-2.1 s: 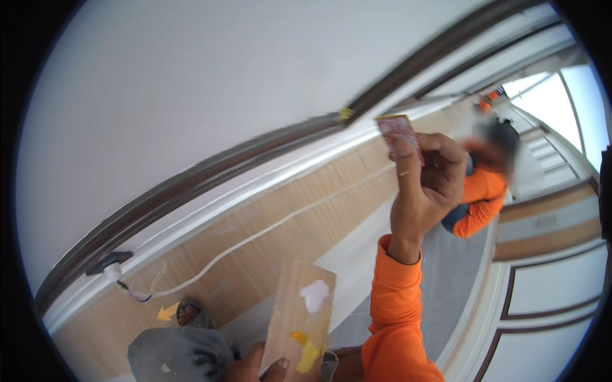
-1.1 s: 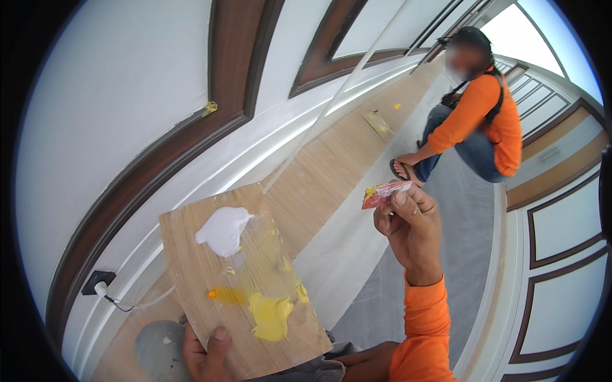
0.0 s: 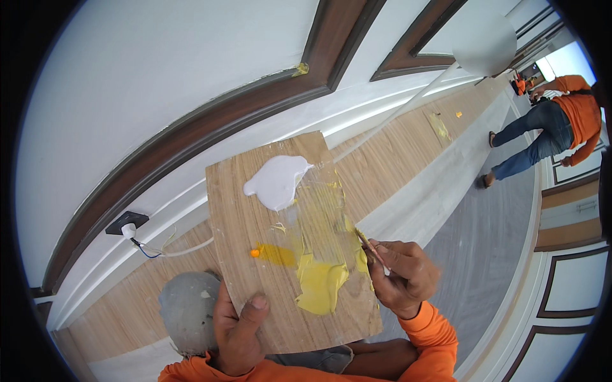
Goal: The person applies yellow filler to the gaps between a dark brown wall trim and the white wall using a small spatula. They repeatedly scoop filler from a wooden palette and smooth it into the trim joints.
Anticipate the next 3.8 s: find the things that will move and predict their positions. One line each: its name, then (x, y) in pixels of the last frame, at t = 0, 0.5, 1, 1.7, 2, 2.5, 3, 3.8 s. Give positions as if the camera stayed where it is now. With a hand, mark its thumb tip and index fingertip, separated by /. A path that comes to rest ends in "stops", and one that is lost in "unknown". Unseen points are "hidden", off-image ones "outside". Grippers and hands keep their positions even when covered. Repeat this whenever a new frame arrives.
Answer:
wooden palette board with filler: (292, 244) (284, 238) (291, 246) (290, 249) (289, 247) (290, 268) (277, 263) (261, 260)
small red and white card spatula: (373, 251) (374, 225) (397, 278) (382, 281) (413, 254) (411, 146) (344, 88) (338, 82)
left hand: (257, 299)/(252, 262) (252, 298)/(244, 259) (258, 301)/(248, 261) (262, 301)/(252, 264) (265, 295)/(253, 262) (264, 299)/(274, 271) (257, 310)/(259, 288) (235, 309)/(243, 282)
right hand: (367, 252)/(380, 249) (379, 235)/(380, 225) (410, 279)/(404, 266) (399, 285)/(387, 274) (420, 254)/(416, 246) (447, 176)/(415, 139) (350, 92)/(360, 83) (340, 86)/(360, 81)

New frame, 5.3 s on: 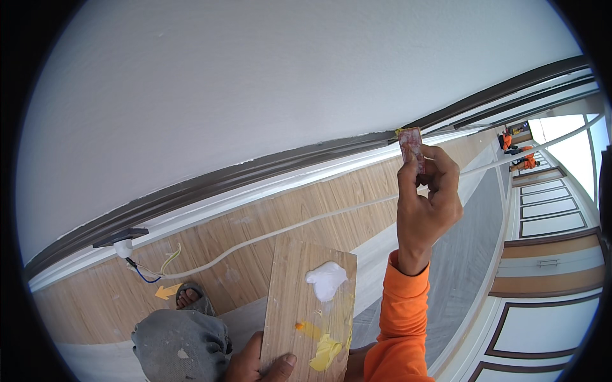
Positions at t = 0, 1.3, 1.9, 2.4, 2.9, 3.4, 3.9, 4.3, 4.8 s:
wooden palette board with filler: (310, 311) (310, 313) (309, 313) (310, 314) (311, 307) (333, 293) (362, 297) (351, 291) (344, 292)
small red and white card spatula: (411, 149) (409, 147) (414, 153) (422, 153) (441, 203) (432, 295) (417, 305) (423, 283) (431, 293)
left hand: (286, 362)/(283, 334) (286, 365)/(283, 338) (285, 363)/(283, 340) (287, 360)/(279, 336) (278, 356)/(276, 325) (305, 343)/(291, 307) (340, 347)/(320, 309) (322, 349)/(297, 304) (315, 341)/(306, 306)
right hand: (411, 157)/(422, 150) (406, 158)/(417, 147) (412, 162)/(424, 154) (416, 165)/(431, 158) (457, 206)/(446, 197) (437, 297)/(433, 291) (418, 306)/(412, 301) (428, 287)/(426, 278) (430, 301)/(444, 289)

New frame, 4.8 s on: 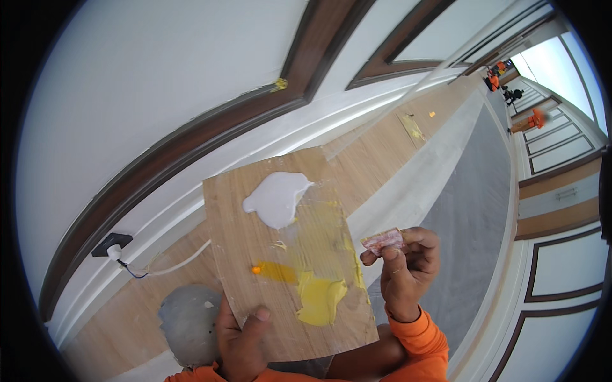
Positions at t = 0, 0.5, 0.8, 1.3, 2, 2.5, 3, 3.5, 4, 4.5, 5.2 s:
wooden palette board with filler: (289, 256) (275, 275) (251, 272) (243, 279) (239, 279) (242, 280) (245, 280) (249, 282) (237, 277) (260, 284) (251, 282)
small red and white card spatula: (383, 242) (355, 129) (330, 104) (312, 89) (299, 94) (300, 93) (298, 89) (308, 95) (298, 91) (294, 88) (305, 110)
left hand: (263, 308)/(256, 275) (257, 320)/(259, 286) (231, 319)/(235, 289) (228, 330)/(228, 299) (222, 332)/(224, 303) (223, 332)/(225, 304) (226, 333)/(228, 306) (229, 332)/(232, 305) (217, 330)/(223, 299) (239, 337)/(239, 310) (229, 326)/(233, 296)
right hand: (385, 251)/(400, 234) (366, 147)/(370, 133) (327, 126)/(332, 91) (296, 97)/(313, 98) (293, 91)/(303, 120) (293, 90)/(304, 118) (292, 88)/(304, 114) (304, 93)/(315, 120) (293, 92)/(304, 116) (289, 90)/(298, 112) (309, 106)/(311, 125)

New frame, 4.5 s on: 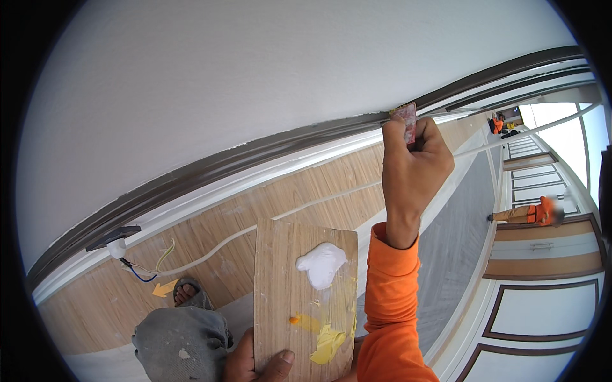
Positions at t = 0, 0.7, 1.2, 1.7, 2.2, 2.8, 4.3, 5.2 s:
wooden palette board with filler: (306, 303) (305, 303) (305, 302) (303, 299) (306, 298) (291, 298) hidden (290, 294)
small red and white card spatula: (405, 123) (405, 148) (402, 138) (400, 129) (399, 132) (407, 149) (385, 125) (394, 126)
left hand: (282, 357)/(280, 328) (287, 352)/(279, 316) (283, 353)/(279, 315) (279, 352)/(277, 312) (274, 360)/(276, 318) (269, 349)/(259, 312) unknown
right hand: (398, 122)/(402, 148) (411, 145)/(404, 163) (397, 138)/(391, 157) (395, 129)/(396, 148) (393, 132)/(397, 151) (411, 153)/(393, 153) (390, 134)/(378, 128) (393, 132)/(382, 130)

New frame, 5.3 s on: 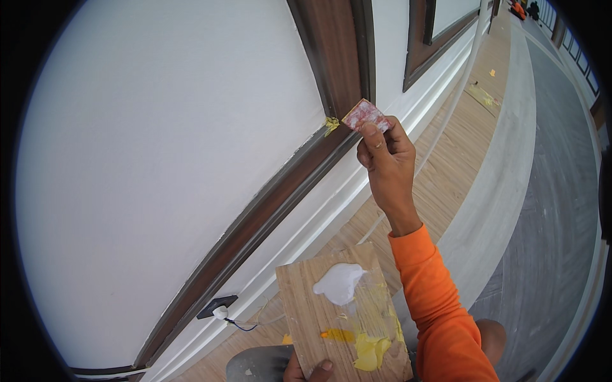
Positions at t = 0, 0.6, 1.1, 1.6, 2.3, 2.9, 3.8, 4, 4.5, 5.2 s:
wooden palette board with filler: (344, 317) (343, 318) (340, 318) (342, 317) (352, 309) (365, 303) (347, 312) (355, 316) (413, 286) (445, 234)
small red and white card spatula: (365, 117) (377, 116) (347, 139) (364, 128) (405, 145) (443, 138) (494, 137) (574, 235) (490, 229) (492, 191)
left hand: (321, 372)/(312, 332) (319, 374)/(310, 332) (317, 372)/(315, 338) (321, 368)/(320, 340) (337, 356)/(336, 333) (342, 362)/(345, 338) (319, 377)/(313, 338) (305, 372)/(302, 317) (360, 338)/(350, 281) (462, 314)/(421, 275)
right hand: (366, 124)/(361, 129) (377, 122)/(370, 129) (348, 141)/(350, 144) (373, 125)/(362, 137) (414, 141)/(394, 124) (459, 131)/(432, 135) (514, 142)/(508, 167) (576, 206)/(560, 223) (497, 228)/(491, 233) (494, 199)/(492, 197)

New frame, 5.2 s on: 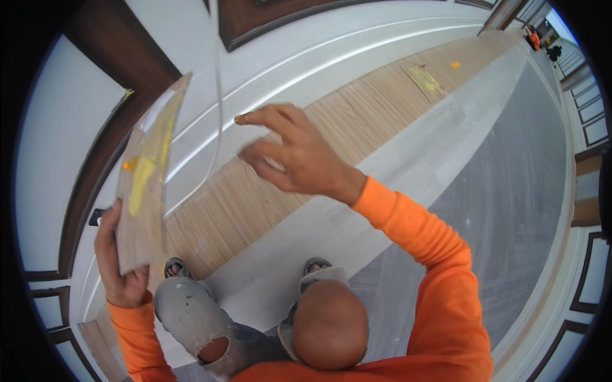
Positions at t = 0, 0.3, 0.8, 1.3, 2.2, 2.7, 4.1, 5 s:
wooden palette board with filler: (148, 177) (137, 166) (110, 192) (97, 249) (165, 257) (172, 250) (158, 247) (199, 229)
small red and white card spatula: (254, 153) (240, 65) (148, 108) (172, 92) (141, 102) (142, 107) (243, 130) (204, 202)
left hand: (134, 243)/(120, 198) (101, 204)/(115, 183) (89, 224)/(98, 208) (69, 274)/(77, 250) (136, 266)/(142, 256) (145, 256)/(149, 249) (131, 252)/(137, 241) (166, 253)/(173, 234)
right hand: (254, 162)/(256, 160) (254, 75)/(248, 72) (163, 95)/(160, 104) (189, 83)/(183, 81) (145, 105)/(149, 103) (145, 112)/(152, 109) (247, 133)/(241, 134) (214, 206)/(198, 199)

